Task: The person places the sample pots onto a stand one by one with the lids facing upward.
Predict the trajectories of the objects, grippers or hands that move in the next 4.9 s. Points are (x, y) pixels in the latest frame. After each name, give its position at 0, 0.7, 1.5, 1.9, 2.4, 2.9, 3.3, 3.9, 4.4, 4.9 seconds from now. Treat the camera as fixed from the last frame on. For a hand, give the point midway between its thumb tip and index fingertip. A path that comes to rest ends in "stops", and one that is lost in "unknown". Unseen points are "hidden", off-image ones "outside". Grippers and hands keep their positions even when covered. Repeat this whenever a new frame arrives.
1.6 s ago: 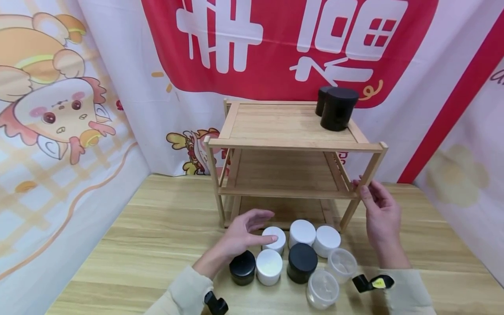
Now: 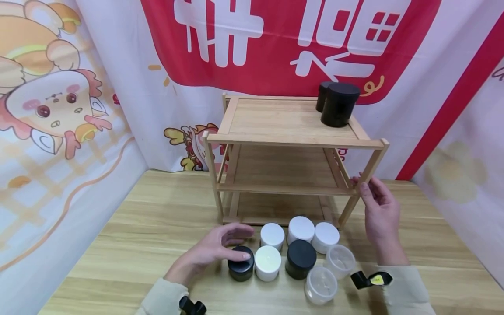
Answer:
left hand: (247, 241) (238, 253) (236, 258) (236, 259) (236, 258) (235, 257) (234, 257) (235, 257) (235, 257) (233, 253)

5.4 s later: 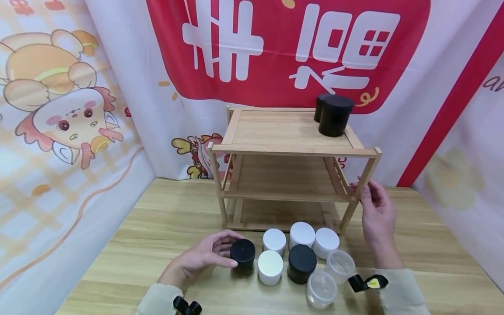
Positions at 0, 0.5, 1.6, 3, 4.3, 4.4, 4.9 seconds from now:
small black sample pot: (243, 256) (242, 239) (250, 215) (274, 153) (305, 135) (308, 135) (321, 134)
left hand: (237, 250) (236, 233) (243, 208) (268, 143) (300, 124) (302, 123) (317, 123)

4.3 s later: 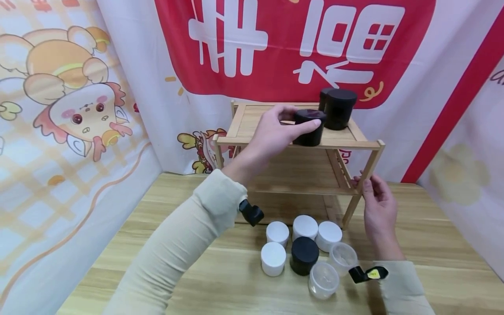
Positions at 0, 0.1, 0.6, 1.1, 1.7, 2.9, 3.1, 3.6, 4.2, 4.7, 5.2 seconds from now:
small black sample pot: (309, 128) (312, 128) (325, 127) (333, 125) (339, 125) (345, 122) stops
left hand: (304, 117) (306, 116) (320, 116) (327, 113) (332, 113) (339, 115) (338, 115) (336, 114) (321, 113) (310, 125) (277, 162)

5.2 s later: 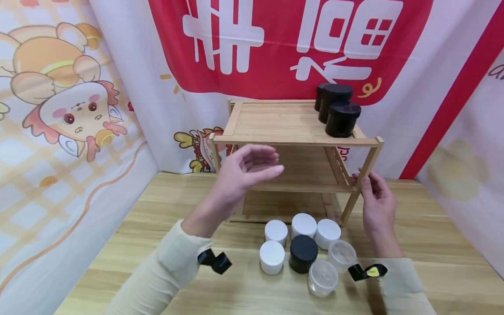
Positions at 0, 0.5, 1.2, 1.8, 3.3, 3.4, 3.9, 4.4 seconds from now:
left hand: (274, 160) (264, 207) (266, 232) (264, 231) (263, 248) (264, 250) (266, 254) (267, 254)

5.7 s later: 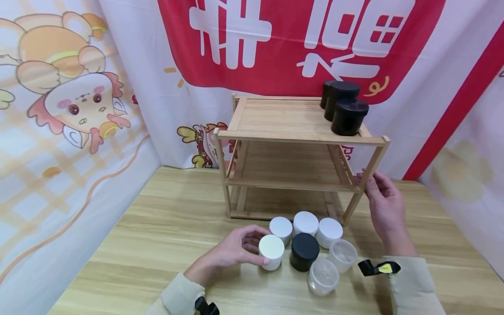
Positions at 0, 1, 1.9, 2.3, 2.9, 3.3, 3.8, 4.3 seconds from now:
small white sample pot: (271, 252) (271, 246) (274, 219) (277, 206) (281, 191) (286, 178) (291, 160) (297, 141)
left hand: (266, 247) (265, 240) (267, 213) (270, 200) (273, 185) (279, 169) (283, 152) (290, 130)

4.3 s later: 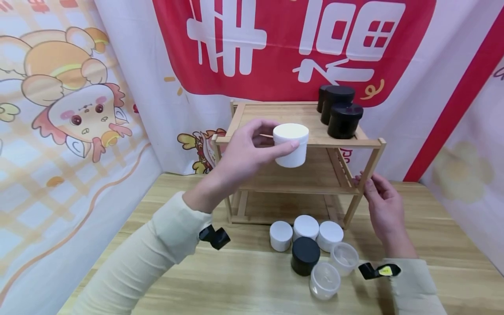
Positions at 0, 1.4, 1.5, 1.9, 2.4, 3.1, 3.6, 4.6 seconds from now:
small white sample pot: (291, 145) (298, 119) (298, 118) (299, 112) (301, 107) (301, 104) stops
left hand: (284, 135) (293, 109) (294, 109) (294, 104) (297, 100) stops

